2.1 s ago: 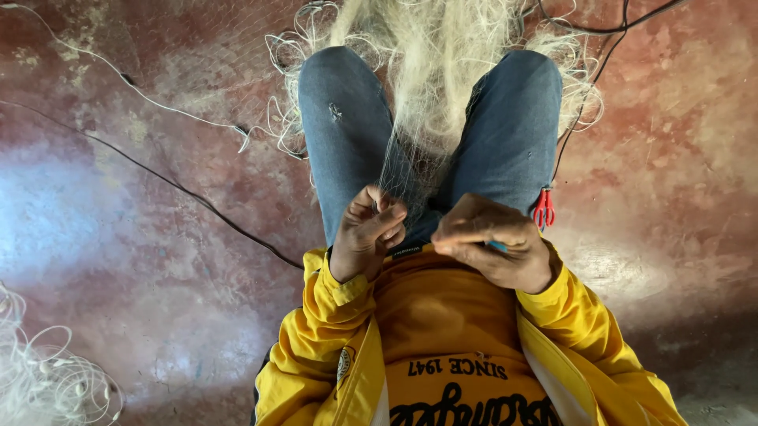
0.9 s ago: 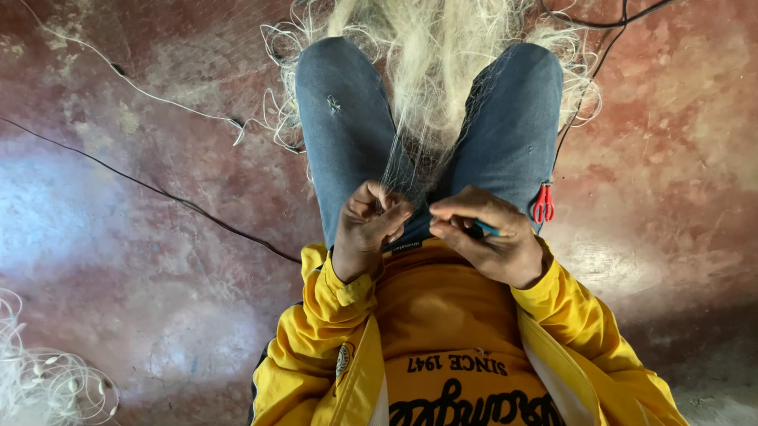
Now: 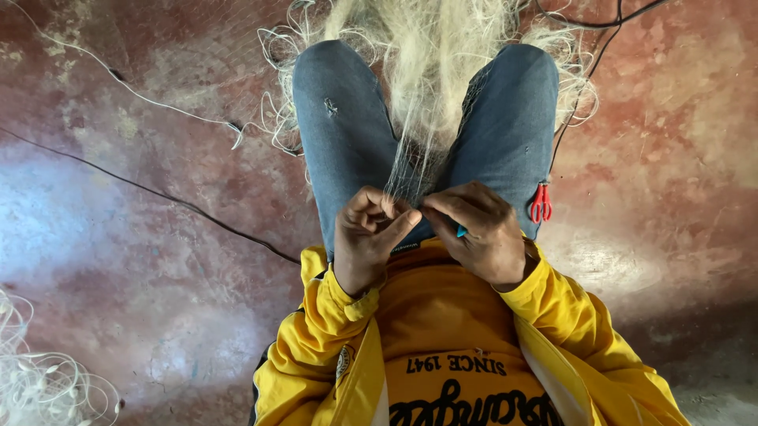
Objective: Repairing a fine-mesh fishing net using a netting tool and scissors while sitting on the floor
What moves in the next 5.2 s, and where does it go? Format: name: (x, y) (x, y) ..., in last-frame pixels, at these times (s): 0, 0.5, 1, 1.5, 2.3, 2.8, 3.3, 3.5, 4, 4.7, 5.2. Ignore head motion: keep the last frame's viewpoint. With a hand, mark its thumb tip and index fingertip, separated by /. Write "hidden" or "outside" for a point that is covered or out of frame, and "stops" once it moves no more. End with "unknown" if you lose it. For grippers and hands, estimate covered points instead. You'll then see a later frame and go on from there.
blue netting needle: (462, 231) (476, 213) (473, 215) (471, 226) (469, 228) (455, 285) (455, 300) (477, 260) (423, 231) (512, 204) (492, 246)
left hand: (420, 213)/(396, 219) (414, 211)/(397, 205) (413, 212)/(396, 207) (414, 212)/(400, 205) (416, 215)/(399, 214) (399, 205)/(381, 214) (431, 231)/(402, 214) (391, 205)/(390, 219) (405, 207)/(397, 219) (400, 201)/(394, 207) (407, 195)/(393, 208)
right hand: (425, 207)/(421, 201) (436, 205)/(427, 199) (442, 199)/(436, 195) (441, 205)/(435, 200) (436, 206)/(430, 198) (413, 274)/(401, 270) (414, 324)/(389, 285) (482, 277)/(425, 232) (430, 233)/(425, 225) (526, 213)/(494, 199) (478, 257)/(456, 247)

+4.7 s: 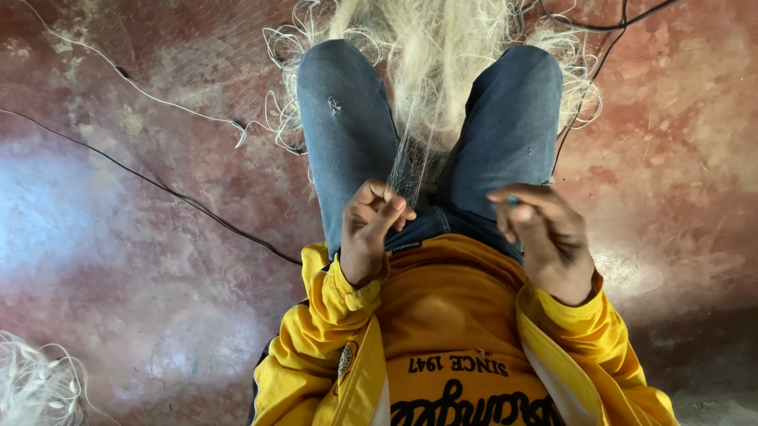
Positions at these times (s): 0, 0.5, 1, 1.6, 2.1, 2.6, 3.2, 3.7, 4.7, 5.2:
blue netting needle: (513, 202) (493, 245) (503, 269) (436, 220) (432, 237) (474, 212) (523, 230) (490, 197) (477, 179) (512, 190)
left hand: (402, 199)/(396, 205) (408, 193)/(394, 206) (422, 195)/(394, 212) (424, 252)/(406, 215) (401, 205)/(415, 213) (420, 214)/(398, 206) (418, 211)/(405, 202) (383, 218)/(375, 208) (426, 222)/(416, 215) (374, 196)/(370, 201)
right hand: (527, 212)/(495, 197) (478, 255)/(456, 245) (479, 284)/(460, 272) (450, 233)/(442, 213) (434, 243)/(422, 223) (476, 222)/(456, 202) (502, 240)/(493, 248) (500, 204)/(464, 196) (490, 186)/(483, 178) (525, 203)/(496, 198)

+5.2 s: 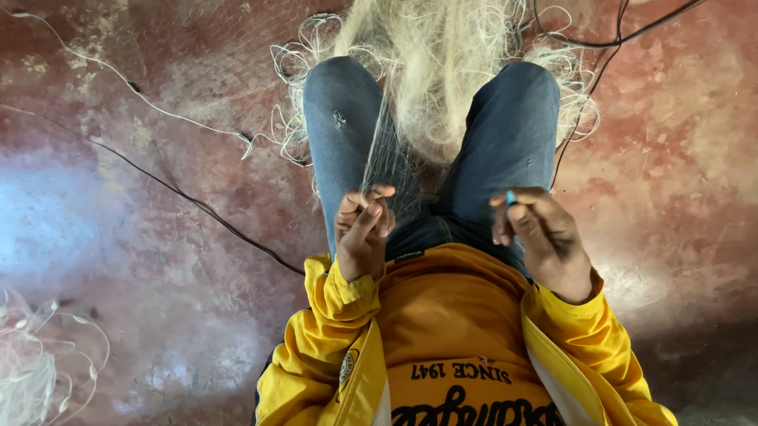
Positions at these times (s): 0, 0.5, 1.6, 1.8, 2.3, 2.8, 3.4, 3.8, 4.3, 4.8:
blue netting needle: (510, 199) (418, 283) (511, 299) (486, 310) (461, 227) (445, 256) (462, 213) (484, 203) (500, 203) (515, 222)
pale fine-mesh fishing net: (432, 86) (434, 87) (430, 89) (428, 88) (430, 81) (435, 78) (439, 35) (460, 22) (491, 1) (492, 33)
left hand: (377, 205)/(373, 209) (425, 224)/(391, 231) (387, 205)/(395, 216) (380, 204)/(388, 215) (378, 201)/(376, 213) (419, 212)/(417, 202) (392, 179)/(397, 175) (390, 160)/(401, 163) (390, 152)/(398, 163) (425, 189)/(423, 167)
right hand: (522, 211)/(495, 206) (424, 286)/(405, 281) (507, 304)/(484, 317) (483, 316)/(465, 324) (447, 246)/(431, 218) (427, 272)/(416, 247) (443, 235)/(435, 216) (475, 224)/(462, 208) (489, 222)/(477, 203) (493, 238)/(483, 211)

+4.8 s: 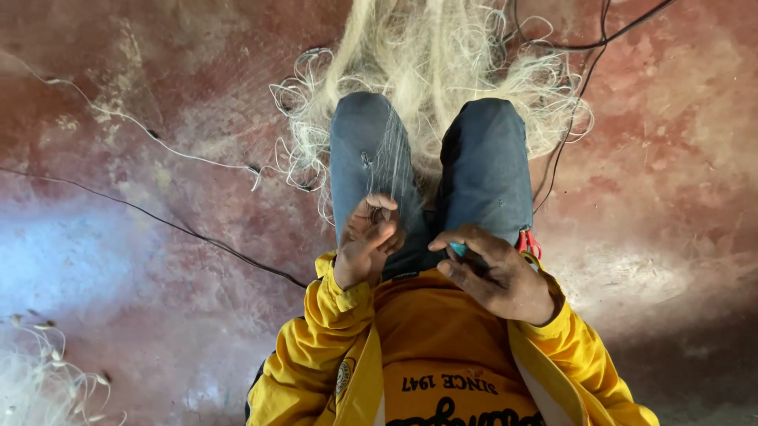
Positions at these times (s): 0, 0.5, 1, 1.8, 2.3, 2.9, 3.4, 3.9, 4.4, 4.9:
blue netting needle: (457, 248) (432, 235) (422, 220) (436, 236) (411, 229) (515, 232) (444, 214) (446, 233) (443, 253) (455, 266)
pale fine-mesh fishing net: (429, 95) (431, 106) (432, 111) (426, 111) (422, 113) stops
left hand: (391, 225)/(389, 206) (395, 213)/(401, 220) (398, 219)/(402, 227) (395, 212)/(399, 225) (397, 218)/(406, 228) (395, 206)/(400, 213) (400, 206)/(409, 203) (411, 214)/(417, 210) (407, 211)/(414, 210) (413, 215)/(418, 212)
right hand: (441, 263)/(429, 242) (452, 244)/(422, 224) (440, 220)/(419, 210) (453, 233)/(433, 230) (424, 230)/(411, 215) (523, 239)/(502, 241) (438, 228)/(426, 213) (430, 239)/(421, 234) (422, 261)/(419, 260) (429, 268)/(430, 274)

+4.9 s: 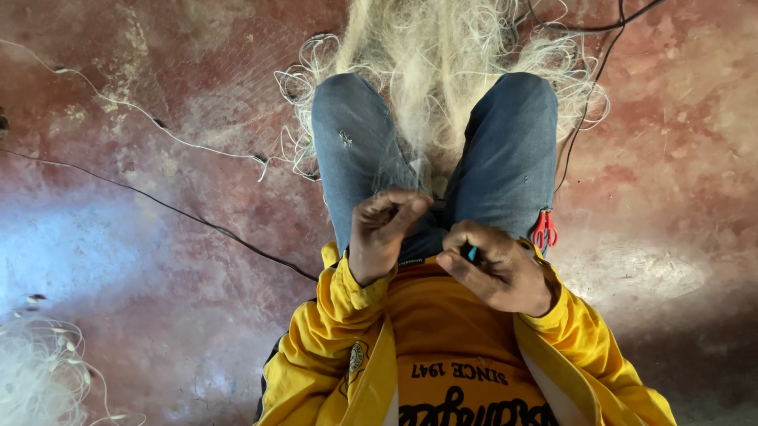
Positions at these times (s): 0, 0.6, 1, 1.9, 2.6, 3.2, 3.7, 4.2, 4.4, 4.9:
blue netting needle: (473, 253) (537, 219) (575, 207) (423, 261) (409, 254) (401, 252) (419, 347) (428, 355) (440, 354) (439, 332)
pale fine-mesh fishing net: (434, 80) (434, 91) (438, 100) (413, 107) stops
left hand: (425, 197)/(430, 194) (330, 222)/(347, 221) (334, 236)/(339, 235) (362, 242)/(377, 229) (377, 241)/(384, 235) (393, 246)/(401, 230) (410, 238)/(396, 228) (409, 238)/(393, 228) (411, 238)/(399, 226) (405, 239)/(388, 229)
right hand: (443, 255)/(444, 262) (538, 232)/(520, 229) (595, 218)/(597, 212) (437, 266)/(416, 254) (419, 256)/(406, 247) (417, 252)/(405, 237) (423, 342)/(409, 339) (436, 353)/(416, 344) (445, 354)/(430, 344) (452, 332)/(431, 321)

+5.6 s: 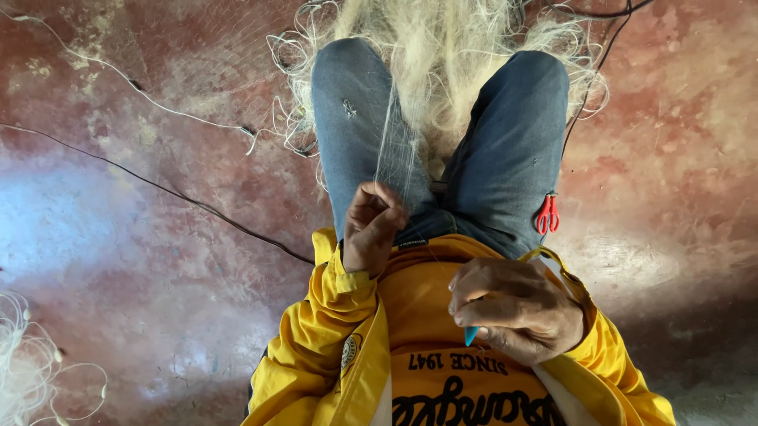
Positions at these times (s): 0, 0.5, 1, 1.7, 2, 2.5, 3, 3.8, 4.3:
blue netting needle: (471, 331) (459, 322) (452, 349) (413, 228) (418, 234) (427, 244) (467, 288) (498, 328) (494, 334)
left hand: (397, 210)/(388, 202) (371, 213)/(376, 211) (381, 221)/(382, 209) (396, 209)/(395, 221) (403, 210)/(404, 224) (403, 214)/(398, 219) (410, 220)/(395, 219) stops
right hand: (482, 331)/(460, 320) (470, 320)/(451, 313) (463, 343)/(440, 339) (438, 225)/(419, 225) (435, 204)/(418, 208) (438, 248)/(419, 236) (480, 308)/(459, 303) (531, 347)/(499, 342) (522, 351)/(493, 345)

